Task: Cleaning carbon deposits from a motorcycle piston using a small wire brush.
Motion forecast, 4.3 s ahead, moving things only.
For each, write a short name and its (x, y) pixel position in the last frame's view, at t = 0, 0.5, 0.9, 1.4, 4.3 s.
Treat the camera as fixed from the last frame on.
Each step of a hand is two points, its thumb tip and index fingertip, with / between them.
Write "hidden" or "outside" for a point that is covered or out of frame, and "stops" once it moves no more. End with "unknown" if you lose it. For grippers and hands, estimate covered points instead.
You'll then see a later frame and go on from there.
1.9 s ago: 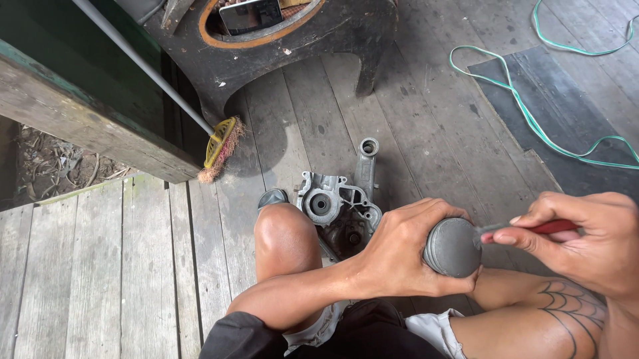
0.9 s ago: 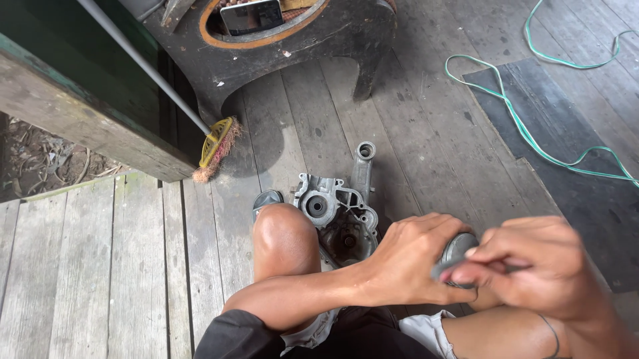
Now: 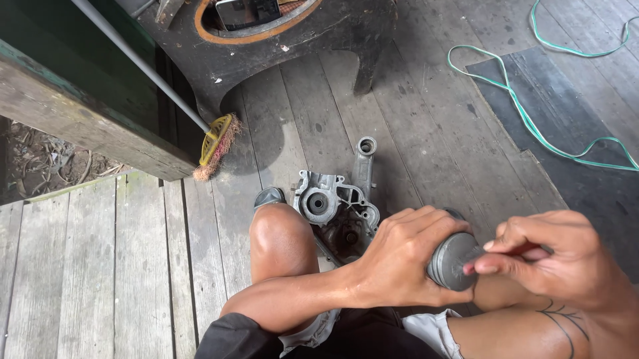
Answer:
red-handled wire brush: (507, 255) (526, 243) (500, 243) (522, 226) hidden
left hand: (468, 281)/(465, 230) (474, 279)/(468, 224) (475, 275)/(471, 226) (478, 281)/(474, 233) (466, 266)/(466, 225)
right hand: (484, 273)/(501, 259) (495, 250)/(521, 249) (460, 273)/(496, 256) (488, 238)/(516, 235) unknown

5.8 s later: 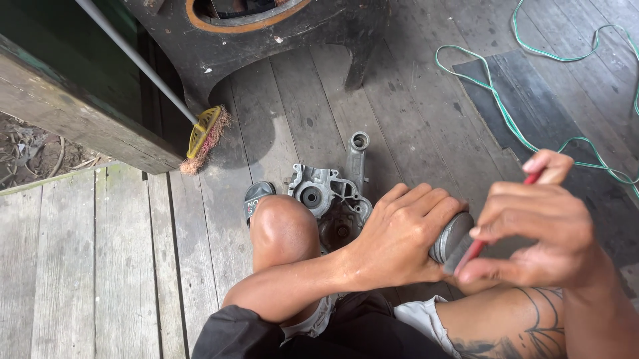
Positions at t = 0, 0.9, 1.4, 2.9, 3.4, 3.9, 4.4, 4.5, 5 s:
red-handled wire brush: (484, 235) (477, 258) (509, 190) (501, 215) (492, 246) (498, 218) (477, 252) (465, 265) (506, 195)
left hand: (459, 267)/(460, 209) (464, 260)/(464, 209) (464, 259)/(466, 209) (466, 257)/(464, 210) (467, 265)/(466, 215) (467, 256)/(463, 206) (467, 261)/(464, 216) (454, 255)/(463, 215) (465, 256)/(463, 206)
right hand: (453, 283)/(483, 254) (438, 302)/(472, 278) (478, 226)/(506, 207) (468, 257)/(498, 230) (451, 285)/(487, 265) (463, 254)/(493, 232) (437, 293)/(472, 269) (424, 300)/(460, 278) (468, 226)/(500, 211)

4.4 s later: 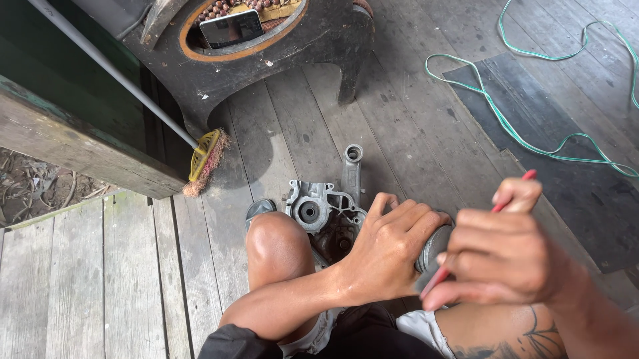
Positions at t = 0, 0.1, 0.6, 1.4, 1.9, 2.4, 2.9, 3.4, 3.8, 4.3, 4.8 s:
red-handled wire brush: (457, 257) (447, 271) (483, 200) (487, 208) (460, 246) (489, 208) (463, 264) (467, 263) (472, 251) (472, 266) (487, 223)
left hand: (450, 267)/(445, 222) (439, 261)/(444, 222) (449, 262)/(442, 213) (452, 263)/(446, 216) (446, 261)/(443, 224) (453, 265)/(449, 220) (452, 268)/(447, 219) (446, 273)/(447, 220) (450, 274)/(446, 220) (443, 277)/(450, 223) (452, 273)/(449, 225)
right hand: (421, 300)/(453, 275) (409, 308)/(442, 285) (450, 232)/(479, 216) (449, 244)/(481, 226) (423, 290)/(455, 264) (453, 247)/(480, 226) (433, 312)/(459, 279) (439, 314)/(462, 278) (443, 300)/(467, 265) (442, 315)/(468, 282) (453, 273)/(478, 242)

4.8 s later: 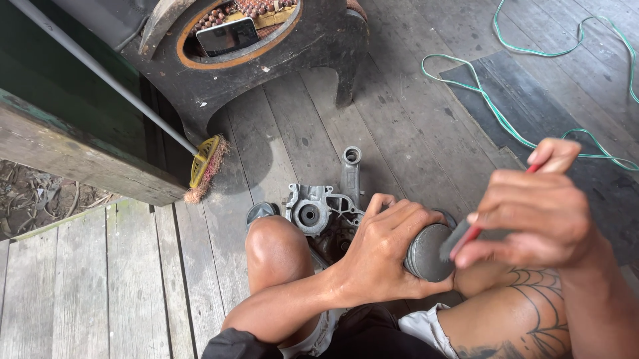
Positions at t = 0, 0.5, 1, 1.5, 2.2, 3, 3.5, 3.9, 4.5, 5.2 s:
red-handled wire brush: (481, 220) (477, 231) (476, 241) (480, 225) (480, 221) (465, 243) (466, 250) (478, 244) (466, 257) (479, 237)
left hand: (448, 271)/(444, 223) (447, 272)/(440, 222) (445, 279)/(442, 225) (447, 278)/(443, 229) (446, 283)/(441, 230) (438, 278)/(433, 227) (439, 282)/(438, 228) (442, 286)/(442, 229) (444, 283)/(442, 230) (451, 284)/(448, 236)
right hand: (449, 270)/(473, 239) (446, 281)/(470, 250) (446, 289)/(467, 259) (449, 274)/(472, 243) (448, 276)/(473, 246) (430, 289)/(461, 259) (433, 299)/(460, 267) (441, 295)/(466, 259) (436, 302)/(462, 268) (442, 288)/(475, 253)

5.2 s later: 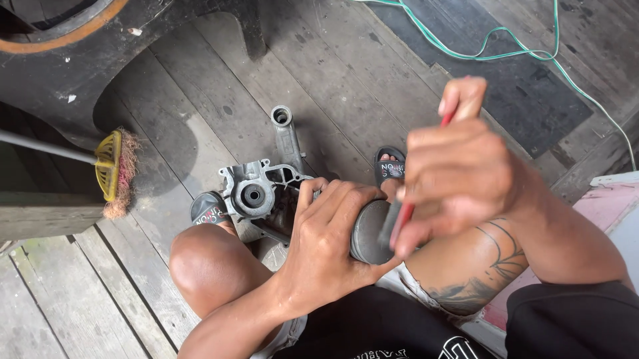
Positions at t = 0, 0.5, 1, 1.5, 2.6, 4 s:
grey metal piston: (372, 232) (372, 234) (373, 230) (399, 258) (395, 250) (385, 249)
red-handled wire brush: (413, 194) (409, 205) (401, 234) (446, 221) (453, 213) (442, 217)
left hand: (397, 247)/(382, 199) (400, 246)/(380, 194) (389, 243)/(370, 194) (406, 267)/(391, 221) (402, 265)/(387, 216) (400, 252)/(384, 210)
right hand: (385, 264)/(413, 214) (376, 269)/(402, 225) (376, 287)/(402, 250) (444, 272)/(428, 221) (447, 263)/(440, 214) (435, 276)/(426, 223)

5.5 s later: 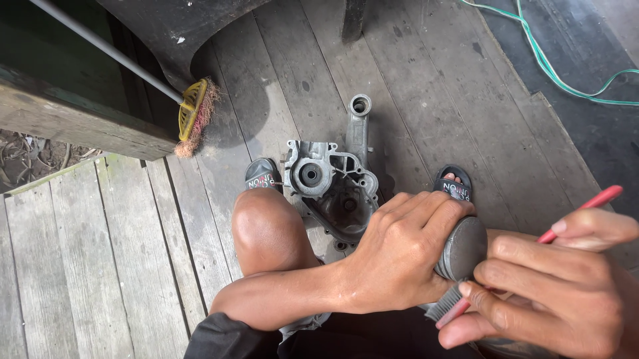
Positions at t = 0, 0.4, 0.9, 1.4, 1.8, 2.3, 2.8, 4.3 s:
grey metal piston: (461, 248) (462, 239) (459, 253) (460, 264) (459, 249) (462, 239) (461, 253) (468, 243)
red-handled wire brush: (494, 278) (504, 258) (529, 190) (529, 221) (491, 264) (506, 253) (529, 230) (539, 228)
left hand: (466, 274)/(469, 213) (475, 259)/(467, 201) (476, 267)/(471, 211) (480, 273)/(477, 223) (462, 266)/(470, 214) (472, 261)/(471, 203) (482, 273)/(479, 216) (483, 269)/(479, 212)
right hand: (441, 324)/(475, 301) (448, 298)/(482, 272) (485, 234)/(515, 204) (486, 275)/(506, 231) (439, 314)/(483, 292) (451, 298)/(487, 273) (472, 288)/(505, 253) (479, 277)/(515, 249)

